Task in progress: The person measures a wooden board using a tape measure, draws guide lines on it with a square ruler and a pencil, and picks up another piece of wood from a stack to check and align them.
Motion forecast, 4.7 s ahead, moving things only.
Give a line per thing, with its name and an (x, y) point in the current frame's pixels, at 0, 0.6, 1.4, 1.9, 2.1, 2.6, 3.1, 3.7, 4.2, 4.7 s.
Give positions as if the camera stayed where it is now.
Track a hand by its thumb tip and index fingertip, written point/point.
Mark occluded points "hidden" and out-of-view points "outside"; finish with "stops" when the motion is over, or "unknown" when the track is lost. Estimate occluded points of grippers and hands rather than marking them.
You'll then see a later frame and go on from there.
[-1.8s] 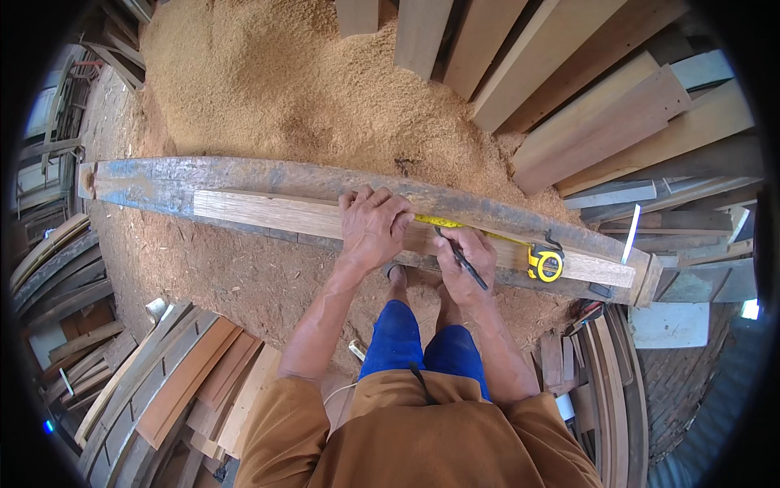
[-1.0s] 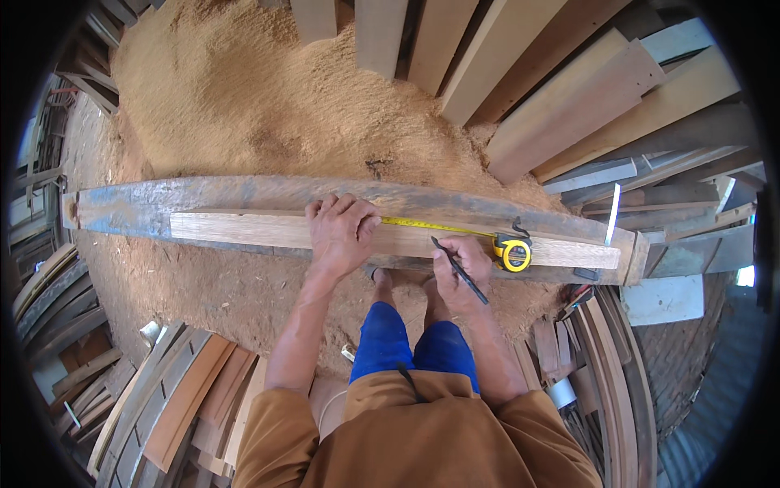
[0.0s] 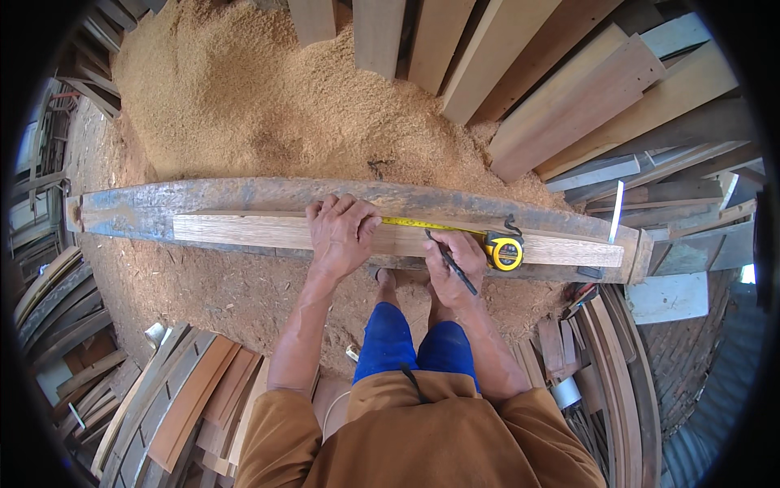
yellow and black tape measure: (505, 251) (505, 252) (497, 252) (457, 243) (509, 250) (630, 278) (625, 266) stops
black pencil: (453, 265) (455, 264) (499, 281) (452, 276) (482, 280) (567, 291) (604, 295) (607, 299) (526, 301) (416, 268)
metal square ruler with black handle: (614, 221) (614, 221) (614, 221) (614, 221) (614, 221) (614, 221) (614, 221) (619, 258) (543, 224) (401, 183)
left hand: (373, 220)/(370, 216) (373, 220)/(372, 217) (374, 217)/(375, 214) (349, 214)/(347, 210) (348, 203)/(340, 183) (333, 194)/(324, 175) (339, 194)/(327, 177) (337, 196)/(327, 180) (375, 218)/(362, 196) (369, 282)/(396, 238)
right hand: (431, 246)/(435, 235) (431, 245)/(436, 234) (477, 263)/(499, 225) (449, 260)/(469, 220) (475, 262)/(497, 226) (614, 268)/(620, 279) (600, 284)/(594, 291) (598, 291)/(591, 294) (513, 295)/(514, 289) (389, 264)/(390, 262)

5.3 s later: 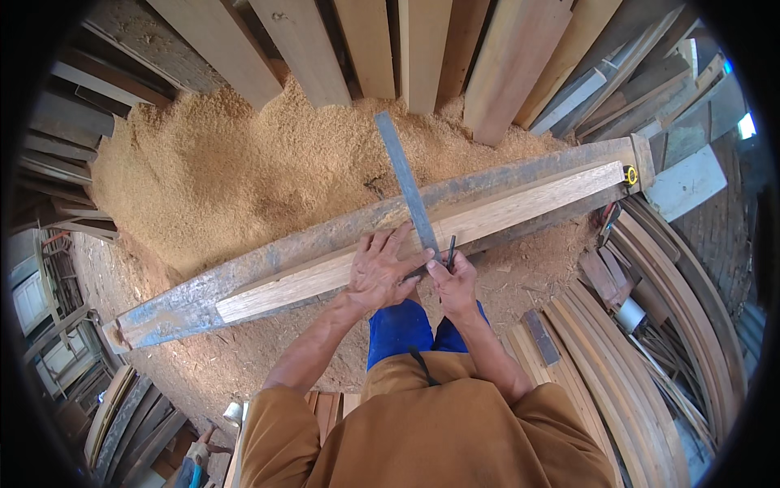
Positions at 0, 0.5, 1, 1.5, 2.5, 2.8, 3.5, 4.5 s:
black pencil: (452, 251) (453, 252) (452, 252) (451, 250) (463, 253) (476, 270) (466, 277) (435, 269)
metal square ruler with black handle: (409, 192) (411, 190) (412, 190) (413, 188) (413, 187) (414, 187) (410, 186) (391, 193)
left hand: (410, 282)/(429, 254) (413, 282)/(432, 254) (412, 282)/(432, 255) (414, 282)/(433, 254) (413, 281)/(432, 254) (413, 283)/(432, 255) (411, 283)/(430, 254) (396, 289)/(414, 261)
right hand: (428, 262)/(434, 259) (431, 261)/(435, 258) (431, 262)/(435, 259) (431, 260)/(435, 258) (460, 255)/(456, 242) (471, 273)/(466, 259) (462, 278)/(461, 274) (420, 268)/(418, 273)

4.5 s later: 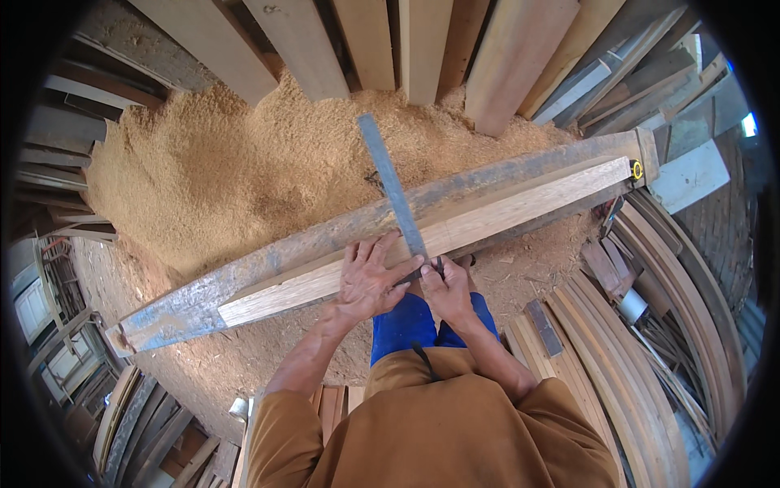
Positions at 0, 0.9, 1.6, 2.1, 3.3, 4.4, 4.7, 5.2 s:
black pencil: (440, 267) (443, 267) (451, 264) (451, 287) (480, 275) (478, 268) (476, 266) (452, 256)
right hand: (425, 266)/(423, 271) (429, 267)/(428, 269) (448, 268)/(446, 255) (439, 287)/(442, 286) (467, 271)/(470, 262) (471, 266)/(471, 255) (468, 266)/(468, 254) (445, 258)/(444, 241)

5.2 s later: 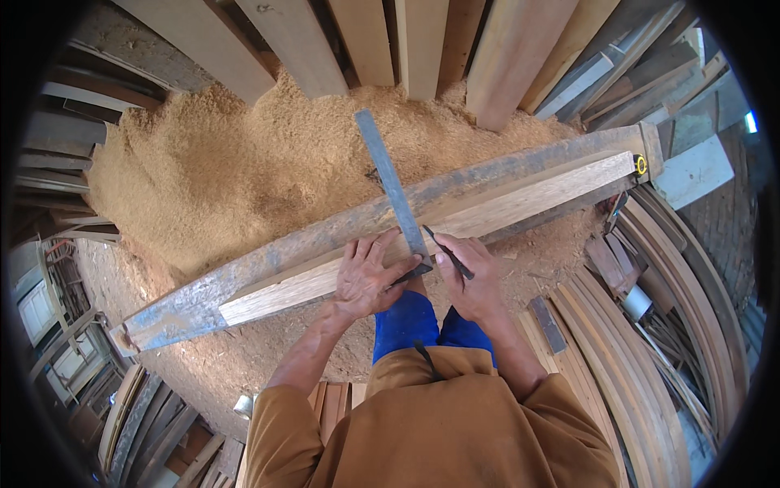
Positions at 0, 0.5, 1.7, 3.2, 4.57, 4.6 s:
black pencil: (450, 254) (448, 250) (479, 275) (478, 257) (467, 246) (466, 246)
metal square ruler with black handle: (394, 190) (393, 191) (386, 195) (411, 184) stops
left hand: (398, 288)/(417, 260) (399, 287)/(417, 260) (392, 289)/(408, 263) (416, 278)/(433, 255) stops
right hand: (442, 256)/(441, 238) (442, 254)/(439, 239) (465, 275)/(466, 262) (468, 256)/(470, 242) (458, 249)/(457, 227) (458, 250)/(457, 227)

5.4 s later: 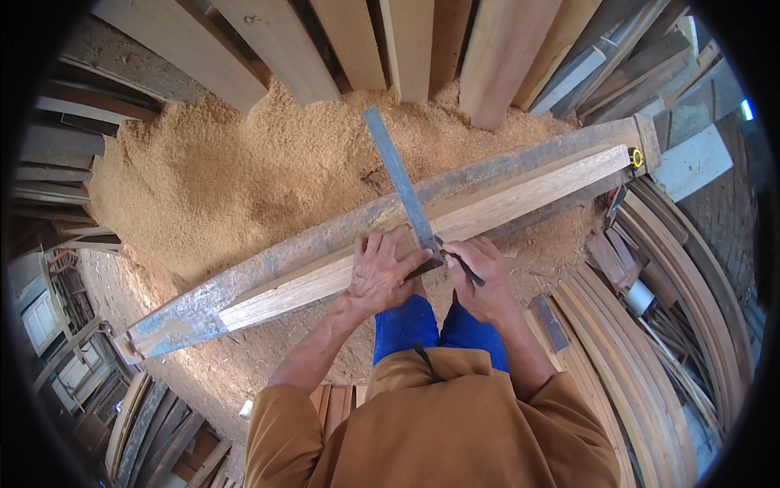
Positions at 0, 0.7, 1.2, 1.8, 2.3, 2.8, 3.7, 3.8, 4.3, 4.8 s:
black pencil: (461, 262) (471, 276) (466, 270) (456, 258) (440, 253) (453, 282) (519, 264) (516, 264) (581, 241) (566, 232)
metal square ruler with black handle: (403, 187) (371, 201) (379, 198) (386, 195) (386, 194) (386, 195) (525, 180) (520, 177) (559, 162) (552, 147)
long pale wooden board: (419, 235) (419, 235) (419, 235) (419, 235) (419, 235) (419, 235) (419, 235) (428, 234) (449, 223) (470, 214)
left hand: (410, 278)/(428, 256) (383, 294)/(395, 270) (390, 292)/(405, 266) (395, 290)/(411, 264) (397, 288)/(411, 263) (396, 290)/(410, 263) (397, 267)/(383, 229) (396, 266)/(380, 226) (507, 213)/(501, 172) (509, 211)/(503, 177)
right hand: (453, 260)/(450, 246) (457, 274)/(460, 267) (451, 271)/(451, 261) (449, 263)/(449, 246) (434, 260)/(433, 237) (446, 279)/(443, 272) (528, 240)/(524, 238) (519, 238)/(518, 236) (585, 208)/(584, 208) (568, 198)/(558, 199)

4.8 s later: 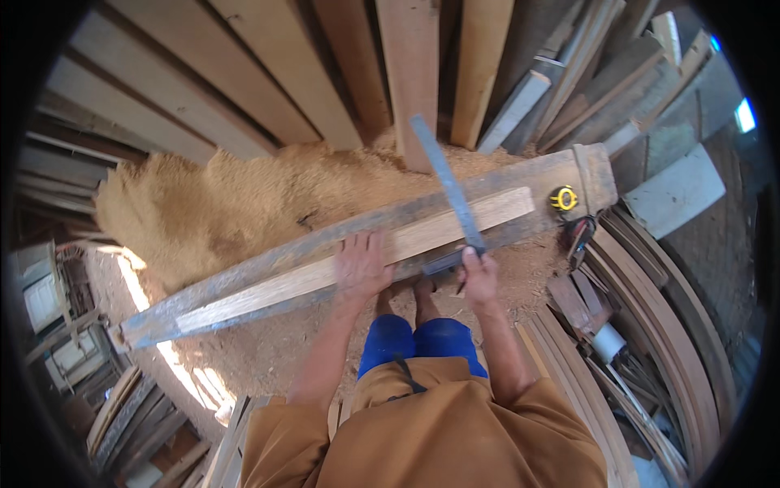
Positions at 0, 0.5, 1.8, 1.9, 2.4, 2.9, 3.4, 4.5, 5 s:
metal square ruler with black handle: (453, 195) (445, 202) (464, 201) (462, 197) (417, 211) (380, 232) stops
long pale wooden board: (347, 264) (360, 255) (341, 265) (340, 265) (330, 278) stops
left hand: (391, 261)/(382, 230) (390, 264)/(383, 230) (418, 258)/(388, 221) (419, 258)/(390, 221) (360, 273)/(346, 243) (304, 261)/(308, 249) (308, 263)/(312, 256) stops
right hand: (467, 249)/(458, 250) (461, 258)/(455, 258) (462, 258)/(460, 263) (459, 258)/(459, 265) (446, 273)/(444, 275) (450, 219)/(453, 228) (448, 220)/(447, 224) (456, 217)/(467, 210) (458, 217)/(469, 203)

